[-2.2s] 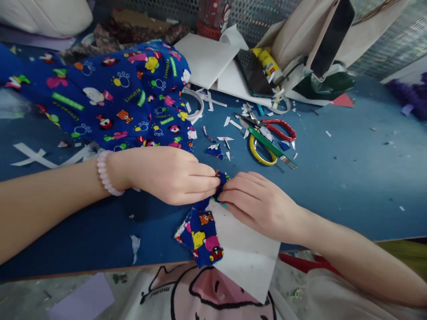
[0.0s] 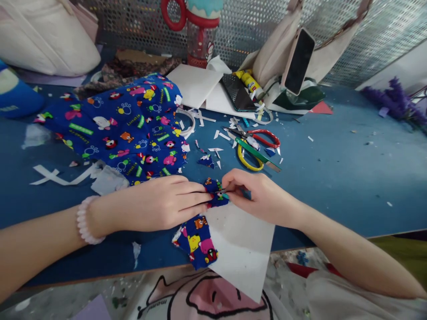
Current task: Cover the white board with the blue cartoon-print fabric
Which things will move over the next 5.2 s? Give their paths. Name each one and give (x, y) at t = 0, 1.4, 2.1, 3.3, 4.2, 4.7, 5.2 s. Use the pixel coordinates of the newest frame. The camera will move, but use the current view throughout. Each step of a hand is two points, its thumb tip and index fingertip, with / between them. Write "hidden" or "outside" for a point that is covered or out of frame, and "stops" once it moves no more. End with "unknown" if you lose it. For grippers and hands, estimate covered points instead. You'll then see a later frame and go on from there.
green craft knife: (255, 152) (255, 152) (249, 144) (257, 179) (254, 180) (257, 181) (217, 208)
left hand: (192, 209)/(207, 210) (193, 207)/(200, 206) (188, 205)/(200, 204) (186, 199)/(203, 201) (189, 202)/(204, 201) stops
right hand: (231, 192)/(227, 194) (228, 188)/(229, 186) (251, 150)/(248, 147) (236, 188)/(242, 196) (236, 186)/(239, 195) (243, 185)/(243, 193) (219, 204)/(222, 210)

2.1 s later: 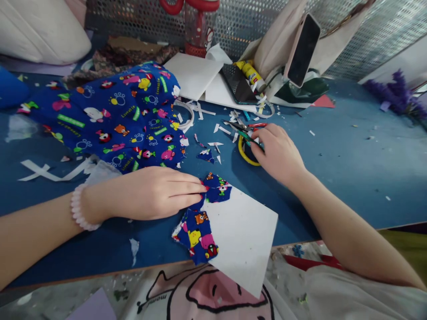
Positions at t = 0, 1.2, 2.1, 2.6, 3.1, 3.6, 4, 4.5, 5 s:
green craft knife: (250, 139) (257, 174) (253, 174) (256, 175) (215, 204) (215, 201) (218, 192) (225, 186) (242, 176)
white board with fabric patches: (232, 235) (230, 238) (228, 238) (227, 239) (228, 243) (230, 242) (232, 240) stops
small blue cartoon-print fabric piece: (216, 188) (215, 188) (214, 188) (214, 188) (209, 185) (208, 184) (208, 184) (214, 186) (217, 187)
right hand: (252, 144)/(248, 141) (237, 184)/(243, 191) (237, 181)/(240, 191) (244, 180)/(243, 188) (219, 200)/(222, 205) (221, 196)/(221, 203) (225, 192)/(219, 196) (224, 188)/(223, 193) (239, 178)/(236, 185)

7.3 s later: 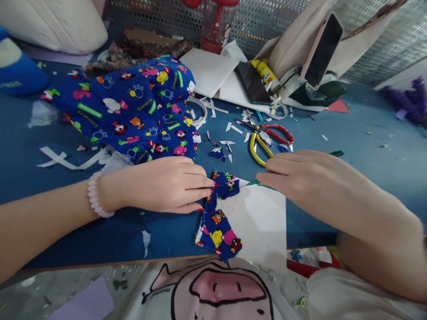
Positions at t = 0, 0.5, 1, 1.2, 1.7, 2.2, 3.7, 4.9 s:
green craft knife: (277, 175) (277, 171) (272, 174) (271, 174) (273, 170) (251, 180) (254, 178) (265, 154)
left hand: (205, 206)/(211, 194) (205, 201)/(211, 194) (204, 200)/(211, 195) (203, 200)/(211, 196) (202, 198)/(209, 195) (203, 198)/(210, 195) (203, 197)/(209, 195) (200, 201)/(211, 199)
right hand: (278, 180)/(266, 186) (282, 175)/(277, 186) (265, 176)/(259, 185) (264, 177)/(262, 187) (269, 176)/(267, 188) (256, 179)/(258, 187) (261, 177)/(263, 187) (262, 152)/(255, 155)

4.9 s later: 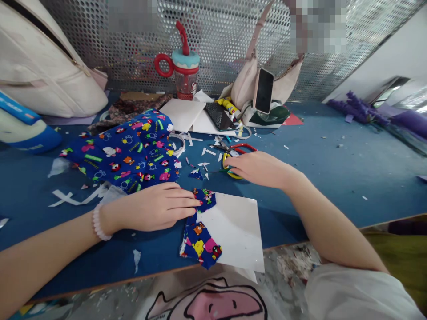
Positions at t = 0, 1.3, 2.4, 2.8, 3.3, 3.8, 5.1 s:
left hand: (183, 217)/(194, 214) (184, 214)/(199, 213) (185, 217)/(199, 214) (187, 218)/(197, 216) (187, 217)/(197, 216) (186, 218)/(200, 216) (187, 217)/(203, 214)
right hand: (232, 168)/(229, 171) (217, 193)/(216, 196) (211, 194)/(206, 201) (214, 191)/(209, 197) (218, 192)/(211, 197) (216, 189)/(209, 193) (217, 205)/(219, 206)

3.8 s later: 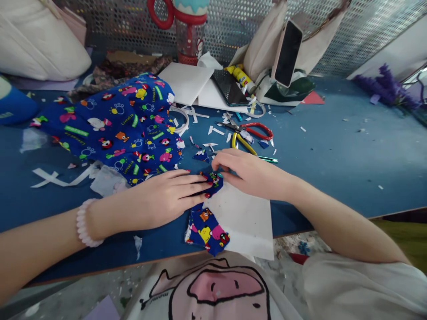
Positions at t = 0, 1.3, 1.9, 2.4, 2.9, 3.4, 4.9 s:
right hand: (224, 173)/(217, 177) (226, 191)/(227, 191) (229, 184)/(227, 186) (230, 185)/(226, 187) (229, 192)/(229, 192) (229, 188)/(226, 191) (225, 174)/(225, 179)

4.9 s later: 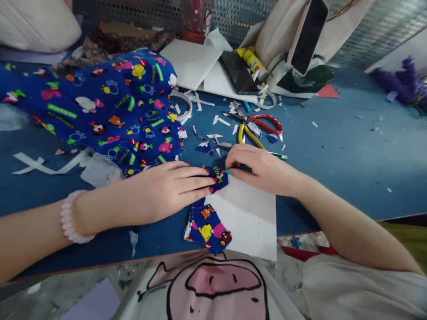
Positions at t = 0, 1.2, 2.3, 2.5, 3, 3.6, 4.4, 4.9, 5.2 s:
green craft knife: (257, 152) (257, 152) (257, 152) (257, 152) (257, 152) (248, 146) (263, 144) (273, 148) (272, 145)
left hand: (191, 197)/(211, 194) (191, 197)/(211, 195) (190, 199)/(208, 195) (190, 198)/(209, 194) (192, 197)/(210, 193) (188, 196)/(209, 193) (185, 188)/(203, 188) (189, 188)/(204, 187) (189, 187)/(204, 187)
right hand: (230, 169)/(228, 173) (230, 169)/(233, 173) (229, 169)/(231, 172) (229, 169)/(231, 173) (227, 168)/(228, 167) (243, 148)/(241, 147) (244, 159)/(229, 167) (242, 161)/(235, 171) (246, 159)/(238, 170)

